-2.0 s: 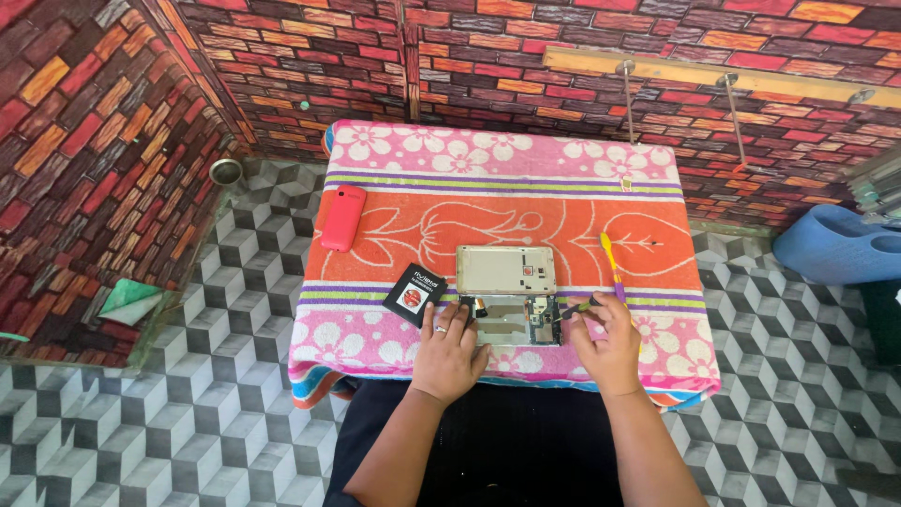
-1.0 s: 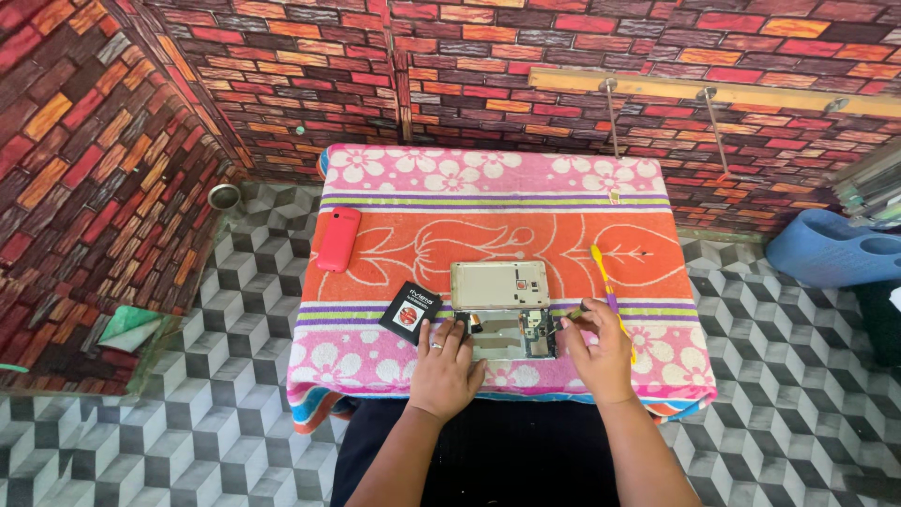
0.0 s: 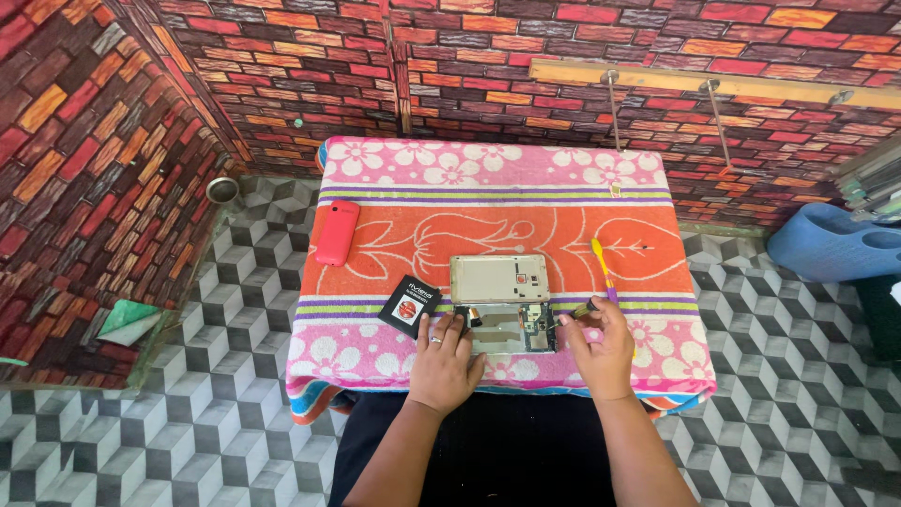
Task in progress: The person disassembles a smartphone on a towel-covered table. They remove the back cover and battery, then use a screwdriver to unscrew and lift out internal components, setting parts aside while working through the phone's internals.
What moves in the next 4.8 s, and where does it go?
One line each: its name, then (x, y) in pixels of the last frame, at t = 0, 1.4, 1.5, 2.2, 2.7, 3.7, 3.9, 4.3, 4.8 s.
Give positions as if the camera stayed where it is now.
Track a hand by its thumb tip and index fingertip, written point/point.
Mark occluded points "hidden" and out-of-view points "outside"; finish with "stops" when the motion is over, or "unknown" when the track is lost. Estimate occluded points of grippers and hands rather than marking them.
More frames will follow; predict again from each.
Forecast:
right hand: (567, 320)/(596, 298) (567, 325)/(589, 304) (567, 323)/(593, 304) (560, 322)/(589, 302) (556, 320)/(582, 301) (559, 320)/(581, 300) (556, 318)/(580, 300) (555, 319)/(577, 299) (563, 324)/(585, 302)

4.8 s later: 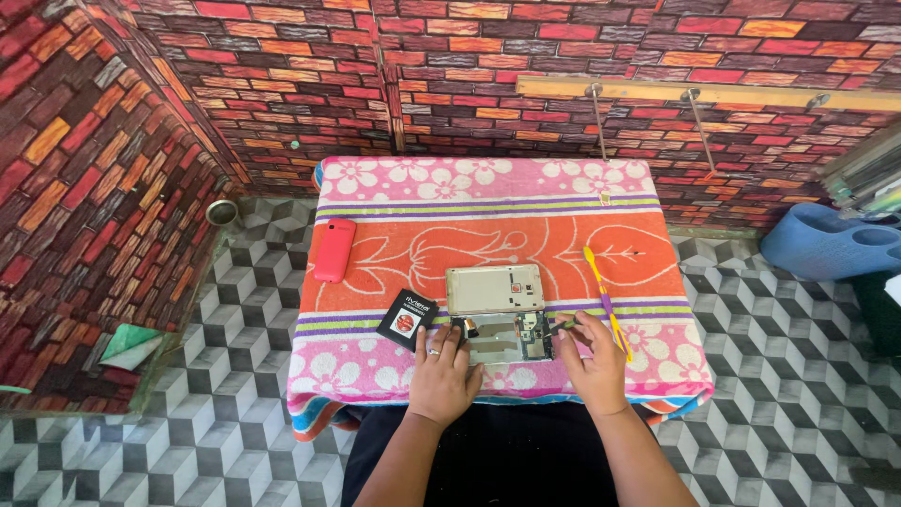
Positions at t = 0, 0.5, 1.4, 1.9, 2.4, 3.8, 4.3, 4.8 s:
small black and green screwdriver: (566, 324) (570, 327) (569, 327) (574, 324) (568, 323) (610, 323) (591, 319) (582, 313)
left hand: (480, 365)/(466, 341) (481, 367)/(466, 342) (481, 368)/(467, 344) (482, 366)/(467, 343) (483, 366)/(468, 343) (490, 380)/(481, 359) (519, 403)/(507, 372) (549, 426)/(551, 375)
right hand: (561, 332)/(582, 310) (563, 334)/(586, 313) (563, 337)/(587, 314) (564, 334)/(591, 312) (566, 333)/(588, 309) (592, 332)/(637, 308) (576, 329)/(616, 302) (569, 325)/(605, 297)

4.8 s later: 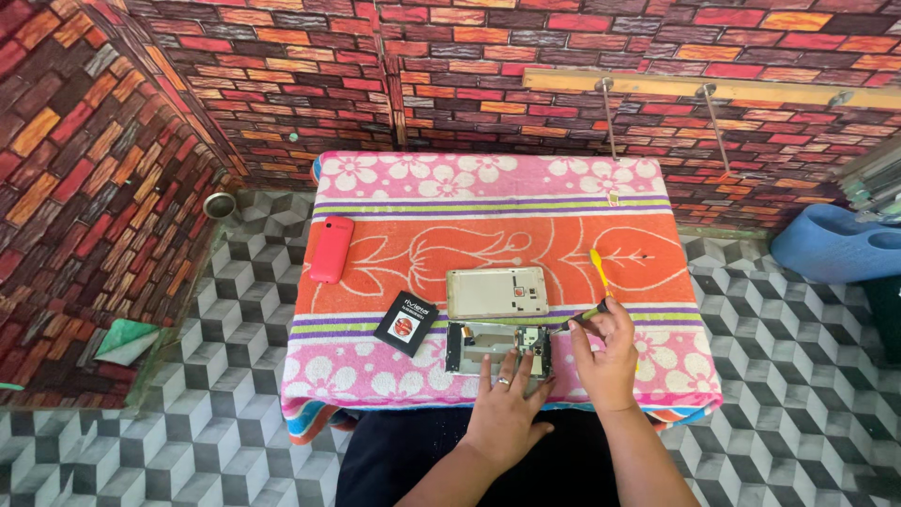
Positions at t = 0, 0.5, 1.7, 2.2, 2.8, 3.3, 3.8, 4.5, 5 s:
small black and green screwdriver: (586, 315) (587, 327) (574, 338) (580, 337) (593, 341) (577, 339) (558, 331) (565, 345) (561, 347)
left hand: (550, 429)/(553, 378) (545, 429)/(552, 375) (547, 412)/(536, 351) (547, 406)/(536, 352) (543, 405)/(538, 356) (536, 406)/(535, 356) stops
right hand: (572, 327)/(610, 300) (574, 337)/(615, 306) (572, 346)/(578, 331) (575, 349)/(582, 331) (582, 350)/(615, 323) (570, 353)/(579, 327) (555, 353)/(564, 321) (556, 367)/(570, 336) (556, 375)/(564, 339)

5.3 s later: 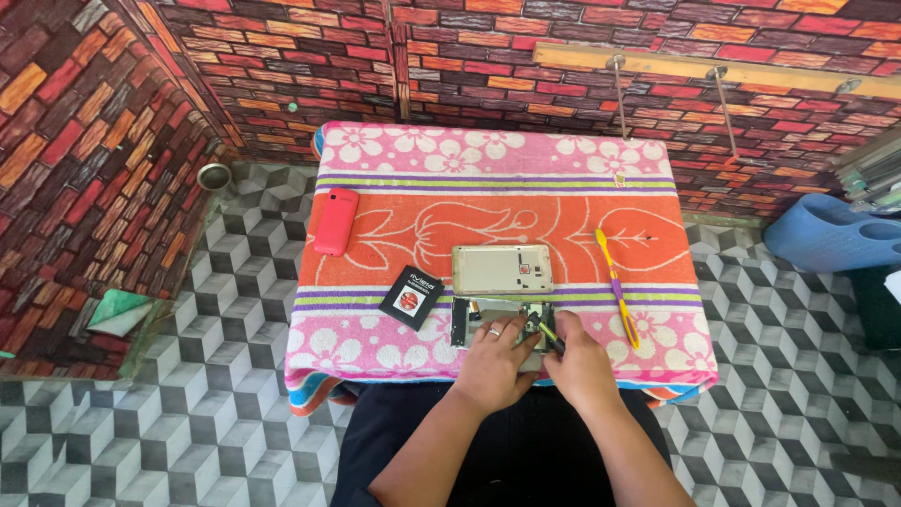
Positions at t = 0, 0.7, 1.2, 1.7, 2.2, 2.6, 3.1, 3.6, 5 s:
small black and green screwdriver: (548, 332) (567, 327) (562, 329) (576, 327) (563, 336) (576, 329) (561, 338) (580, 327) (570, 298)
narrow black plastic phone component: (549, 320) (553, 327) (548, 327) (558, 328) (553, 335) (555, 331) (550, 339) stops
right hand: (551, 351)/(561, 316) (560, 354)/(566, 335) (553, 351)/(565, 341) (567, 348)/(570, 334) (559, 356)/(564, 341) (568, 352)/(566, 338) (549, 358)/(553, 345) (578, 340)/(577, 332) (561, 306)/(591, 282)

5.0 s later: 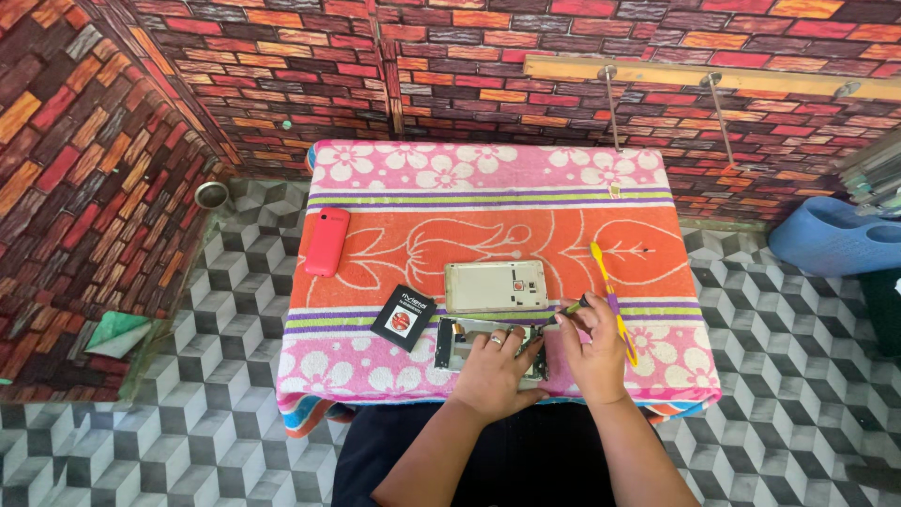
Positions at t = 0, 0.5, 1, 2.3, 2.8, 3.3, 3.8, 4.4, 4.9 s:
right hand: (560, 319)/(589, 294) (555, 316)/(575, 295) (556, 311)/(576, 287) (544, 308)/(561, 281) (549, 307)/(569, 283) (548, 311)/(565, 282) (552, 313)/(572, 283) (554, 307)/(573, 277) (548, 310)/(564, 281)

